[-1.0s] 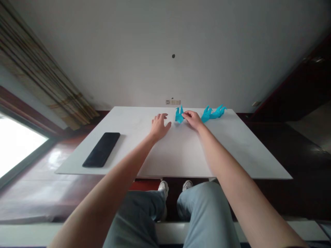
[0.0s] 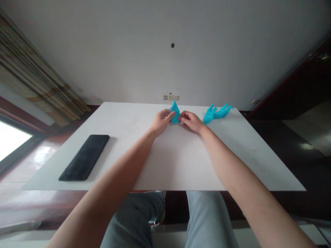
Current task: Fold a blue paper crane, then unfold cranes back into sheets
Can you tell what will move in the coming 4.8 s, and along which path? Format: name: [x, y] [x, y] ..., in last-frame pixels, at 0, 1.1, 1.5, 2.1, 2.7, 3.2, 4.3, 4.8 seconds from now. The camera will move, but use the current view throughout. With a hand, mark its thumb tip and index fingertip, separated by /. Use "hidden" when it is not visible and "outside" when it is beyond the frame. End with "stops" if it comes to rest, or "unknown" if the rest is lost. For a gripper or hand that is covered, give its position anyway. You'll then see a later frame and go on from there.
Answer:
left hand: [176, 112]/[173, 115] [177, 114]/[175, 113] [176, 110]/[175, 116] [177, 110]/[172, 121] [174, 112]/[176, 112] [174, 112]/[176, 111] [176, 121]/[178, 112] [178, 123]/[179, 109]
right hand: [178, 119]/[180, 119] [179, 117]/[180, 115] [176, 117]/[180, 112] [179, 112]/[180, 113] [178, 116]/[178, 118] [178, 117]/[179, 118] [184, 106]/[187, 114] [176, 118]/[177, 118]

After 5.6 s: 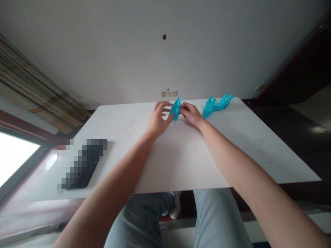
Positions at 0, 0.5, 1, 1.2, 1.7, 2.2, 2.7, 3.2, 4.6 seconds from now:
left hand: [172, 115]/[172, 107] [170, 115]/[170, 112] [169, 115]/[173, 112] [169, 117]/[173, 115] [170, 119]/[174, 113] [170, 111]/[170, 110] [169, 110]/[164, 108] [177, 111]/[172, 111] [172, 112]/[169, 108]
right hand: [177, 110]/[180, 110] [176, 109]/[180, 110] [176, 108]/[180, 109] [176, 106]/[181, 110] [176, 106]/[180, 109] [176, 111]/[178, 107] [176, 112]/[176, 110] [175, 113]/[177, 111] [174, 112]/[179, 104]

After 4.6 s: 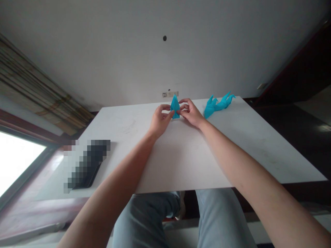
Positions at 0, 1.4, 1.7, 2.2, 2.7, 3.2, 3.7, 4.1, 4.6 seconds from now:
blue paper crane: [175, 107] [175, 108] [175, 109] [175, 110] [175, 110] [176, 113] [177, 111] [179, 114] [176, 106]
left hand: [173, 112]/[170, 108] [174, 113]/[172, 108] [172, 114]/[172, 109] [177, 112]/[173, 112] [175, 111]/[173, 112] [174, 116]/[170, 109] [175, 115]/[174, 113] [177, 117]/[176, 121] [171, 114]/[170, 106]
right hand: [175, 112]/[180, 104] [177, 111]/[175, 103] [177, 110]/[174, 103] [175, 114]/[176, 102] [176, 114]/[180, 102] [176, 110]/[179, 110] [178, 111]/[180, 107] [179, 106]/[184, 105] [179, 107]/[186, 105]

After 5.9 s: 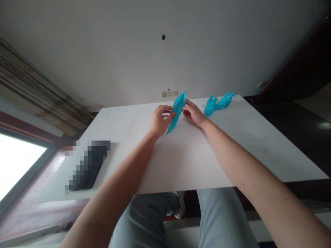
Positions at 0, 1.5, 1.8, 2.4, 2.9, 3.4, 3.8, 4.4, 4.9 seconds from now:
left hand: [174, 114]/[173, 111] [177, 113]/[171, 107] [177, 113]/[170, 107] [172, 108]/[165, 104] [173, 109]/[166, 105] [170, 109]/[166, 106] [169, 108]/[166, 106] [174, 115]/[165, 105] [170, 107]/[166, 110]
right hand: [180, 107]/[183, 108] [176, 108]/[184, 107] [176, 109]/[180, 111] [174, 111]/[178, 102] [174, 110]/[177, 103] [173, 116]/[169, 105] [170, 115]/[176, 110] [174, 109]/[177, 108] [174, 108]/[178, 110]

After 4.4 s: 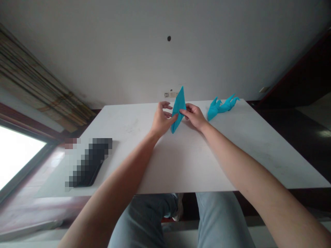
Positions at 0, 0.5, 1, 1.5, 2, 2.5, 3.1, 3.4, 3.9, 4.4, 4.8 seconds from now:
left hand: [178, 115]/[169, 105] [174, 108]/[170, 111] [178, 109]/[169, 113] [170, 105]/[165, 110] [175, 105]/[168, 109] [174, 107]/[171, 100] [175, 111]/[172, 107] [175, 119]/[175, 109] [175, 112]/[175, 106] [175, 114]/[179, 110] [176, 118]/[178, 108]
right hand: [178, 110]/[181, 109] [179, 109]/[182, 111] [179, 111]/[186, 108] [177, 110]/[181, 110] [177, 109]/[177, 115] [177, 109]/[182, 117] [177, 109]/[180, 112] [179, 107]/[182, 111] [177, 109]/[181, 109] [175, 119]/[182, 107] [176, 119]/[179, 107]

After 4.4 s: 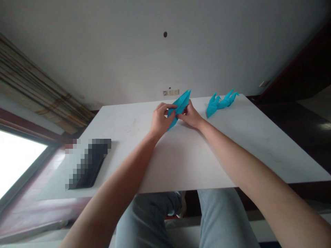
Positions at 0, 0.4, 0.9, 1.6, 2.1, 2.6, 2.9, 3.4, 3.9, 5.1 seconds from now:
blue paper crane: [178, 109] [179, 107] [179, 105] [174, 102] [175, 105] [173, 107] [175, 108] stops
left hand: [173, 112]/[177, 108] [175, 116]/[176, 106] [175, 119]/[176, 104] [173, 111]/[171, 100] [170, 107]/[167, 100] [170, 108]/[170, 103] [171, 108]/[171, 107] [166, 100]/[170, 108] [170, 105]/[172, 106] [176, 108]/[172, 106]
right hand: [174, 116]/[180, 104] [175, 117]/[177, 104] [175, 115]/[178, 105] [176, 106]/[180, 108] [178, 104]/[183, 102] [176, 109]/[178, 101] [177, 109]/[178, 107] [180, 101]/[181, 110] [176, 107]/[179, 108] [176, 108]/[178, 104]

